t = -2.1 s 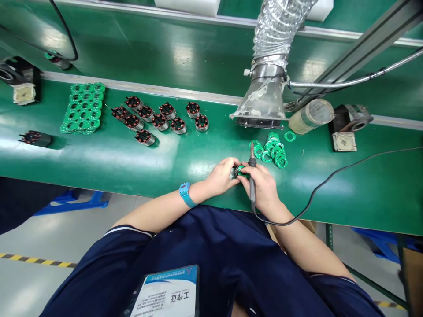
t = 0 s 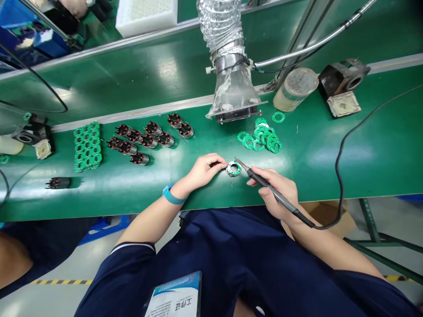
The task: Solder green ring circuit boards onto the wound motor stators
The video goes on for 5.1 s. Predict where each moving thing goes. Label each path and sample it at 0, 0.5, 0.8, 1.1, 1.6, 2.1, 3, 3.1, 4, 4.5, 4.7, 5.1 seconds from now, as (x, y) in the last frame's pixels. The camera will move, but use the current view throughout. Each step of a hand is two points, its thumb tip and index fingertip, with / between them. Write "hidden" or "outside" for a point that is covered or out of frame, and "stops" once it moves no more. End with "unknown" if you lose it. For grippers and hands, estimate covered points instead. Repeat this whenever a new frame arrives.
soldering iron: (270, 188) (267, 191) (267, 191) (265, 192) (267, 180) (250, 171) (251, 171) (250, 171) (249, 173) (243, 178) (254, 182) (268, 194)
right hand: (259, 191)/(252, 170) (249, 185)/(247, 174) (249, 186)/(246, 175) (248, 187)/(246, 176) (252, 186)/(254, 159) (236, 174)/(231, 162) (233, 175)/(233, 161) (232, 175)/(234, 161) (231, 177)/(233, 161) (232, 183)/(226, 173) (240, 180)/(241, 159) (251, 188)/(242, 175)

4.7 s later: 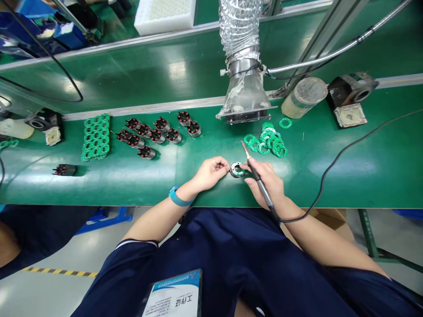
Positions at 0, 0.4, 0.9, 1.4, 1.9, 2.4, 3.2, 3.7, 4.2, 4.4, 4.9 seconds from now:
soldering iron: (260, 182) (273, 195) (271, 196) (252, 171) (252, 171) (250, 173) (248, 171) (249, 186) (245, 185) (253, 187) (274, 184)
wound stator with green ring board: (237, 170) (237, 170) (237, 170) (238, 170) (237, 169) (237, 168) (235, 166) (231, 178) (231, 172) (236, 170) (235, 166)
right hand: (246, 180)/(248, 159) (256, 188)/(249, 175) (254, 186)/(247, 175) (239, 177)/(234, 163) (238, 173)/(235, 163) (236, 174)/(236, 162) (233, 175)/(236, 159) (233, 184)/(229, 171) (235, 191)/(230, 174) (240, 185)/(240, 165) (254, 178)/(249, 169)

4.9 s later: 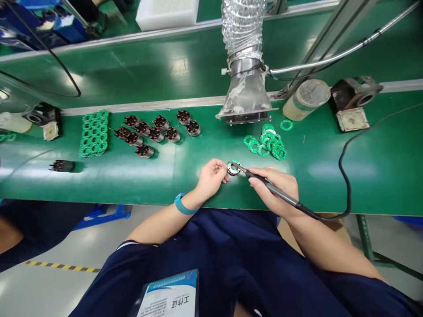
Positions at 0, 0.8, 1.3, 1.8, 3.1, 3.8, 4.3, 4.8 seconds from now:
soldering iron: (272, 188) (266, 192) (272, 182) (262, 171) (240, 166) (282, 182) (290, 162) (264, 173)
wound stator with green ring board: (234, 167) (234, 167) (237, 167) (244, 166) (276, 186) (215, 143) (171, 77) (156, 91)
green ring circuit board: hidden hidden hidden hidden hidden hidden (276, 153) (251, 167)
left hand: (229, 167)/(226, 169) (228, 169)/(226, 168) (228, 170)/(226, 168) (239, 168)/(235, 170) unknown
right hand: (252, 181)/(247, 172) (246, 182)/(239, 176) (248, 180)/(247, 162) (243, 173)/(239, 161) (230, 174)/(230, 159) (267, 171)/(266, 160) (278, 158)/(283, 150) (252, 174)/(253, 165)

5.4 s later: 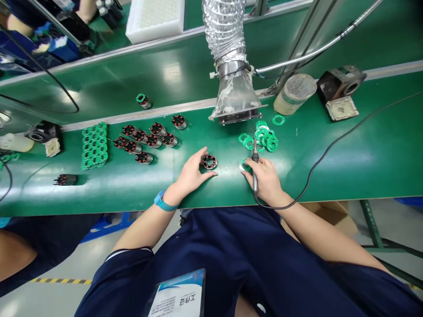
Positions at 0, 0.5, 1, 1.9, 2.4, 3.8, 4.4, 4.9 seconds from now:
soldering iron: (255, 172) (261, 172) (282, 186) (280, 190) (279, 190) (270, 168) (247, 172) (249, 170)
wound motor stator: (209, 162) (222, 167) (237, 170) (241, 165) (241, 165) (234, 171) (222, 172) (222, 173)
green ring circuit board: (245, 166) (245, 166) (246, 165) (246, 165) (246, 165) (250, 162) (238, 170) (234, 171)
left hand: (214, 172)/(208, 151) (225, 176)/(219, 161) (233, 178)/(237, 167) (238, 175)/(239, 162) (238, 176)/(238, 163) (241, 180)/(238, 165) (238, 180)/(231, 165) (237, 180)/(231, 167)
right hand: (245, 173)/(244, 163) (251, 173)/(249, 161) (269, 185)/(267, 167) (262, 181)/(258, 175) (262, 182)/(256, 177) (253, 167)/(259, 160) (233, 178)/(231, 170) (232, 179)/(234, 169)

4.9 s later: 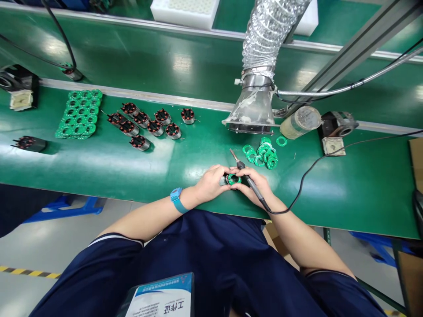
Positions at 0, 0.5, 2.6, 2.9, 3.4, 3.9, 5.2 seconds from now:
soldering iron: (251, 182) (254, 186) (247, 187) (248, 181) (268, 203) (263, 206) hidden
left hand: (235, 188)/(232, 174) (238, 188)/(233, 174) (229, 173)/(228, 170) (229, 170)/(227, 172) (232, 171)/(227, 172) (232, 171)/(228, 171) (228, 185)/(228, 175)
right hand: (232, 187)/(236, 177) (235, 185)/(240, 180) (231, 186)/(233, 170) (231, 186)/(236, 170) (254, 196)/(256, 182) (247, 198)/(248, 184) unknown

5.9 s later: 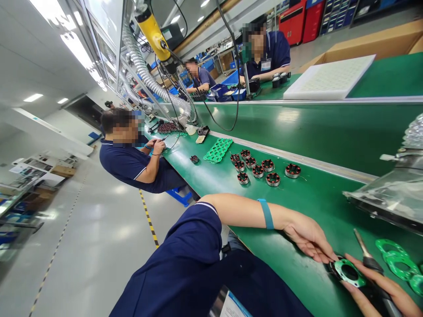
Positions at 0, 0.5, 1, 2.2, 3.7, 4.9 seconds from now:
soldering iron: hidden (389, 304) (387, 303) (371, 300) outside (371, 282)
wound motor stator: (342, 271) (343, 271) (349, 269) (351, 266) (348, 266) (340, 258)
green ring circuit board: (350, 272) (349, 272) (353, 269) (353, 265) (349, 263) (342, 257)
left hand: (341, 270)/(331, 262) (336, 260)/(333, 261) (330, 264)/(351, 253) (351, 260)/(335, 256) (346, 257)/(332, 253) (329, 251)/(327, 254)

